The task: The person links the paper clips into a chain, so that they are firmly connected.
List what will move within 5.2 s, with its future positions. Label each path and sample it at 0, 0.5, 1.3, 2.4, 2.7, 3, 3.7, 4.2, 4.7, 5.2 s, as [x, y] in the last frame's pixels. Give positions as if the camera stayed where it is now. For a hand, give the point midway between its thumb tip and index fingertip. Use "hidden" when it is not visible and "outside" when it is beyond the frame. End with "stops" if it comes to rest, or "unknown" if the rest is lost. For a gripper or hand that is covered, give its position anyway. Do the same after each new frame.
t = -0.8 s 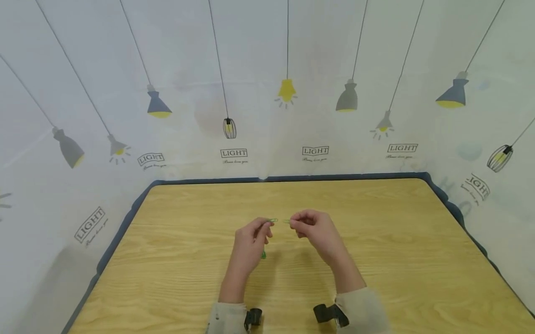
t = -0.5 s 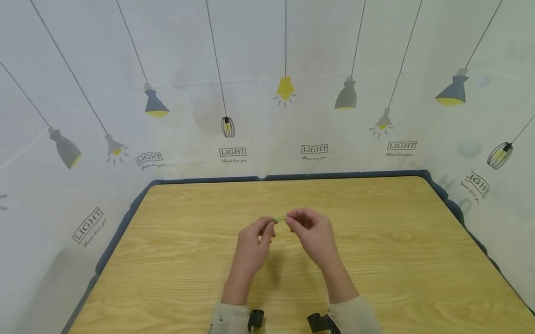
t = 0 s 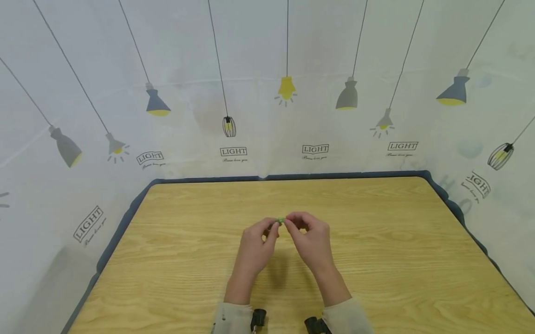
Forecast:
green paper clip chain: [277, 223] [278, 221] [289, 215] [301, 210] [302, 212] [301, 213] [300, 219] [292, 227] [287, 234] [285, 246]
left hand: [281, 222] [279, 220] [276, 219] [261, 217] [257, 218] [256, 221] [257, 214] [258, 209] [257, 216] [278, 214]
right hand: [285, 218] [289, 215] [322, 204] [342, 202] [347, 202] [348, 203] [343, 203] [327, 204] [316, 207] [300, 210]

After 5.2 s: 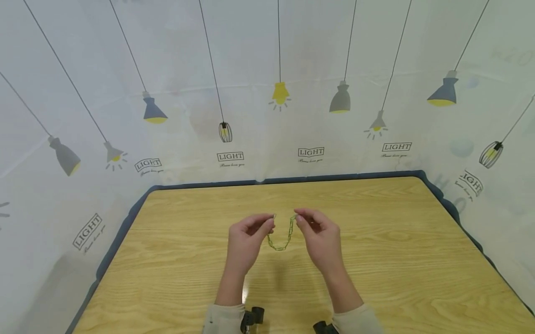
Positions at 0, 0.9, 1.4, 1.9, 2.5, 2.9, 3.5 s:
green paper clip chain: [281, 248] [281, 243] [282, 241] [285, 233] [290, 238] [292, 255] [290, 263]
left hand: [274, 216] [283, 218] [282, 215] [276, 211] [283, 225] [282, 247] [281, 254]
right hand: [296, 212] [290, 215] [284, 216] [289, 220] [297, 230] [298, 249] [297, 257]

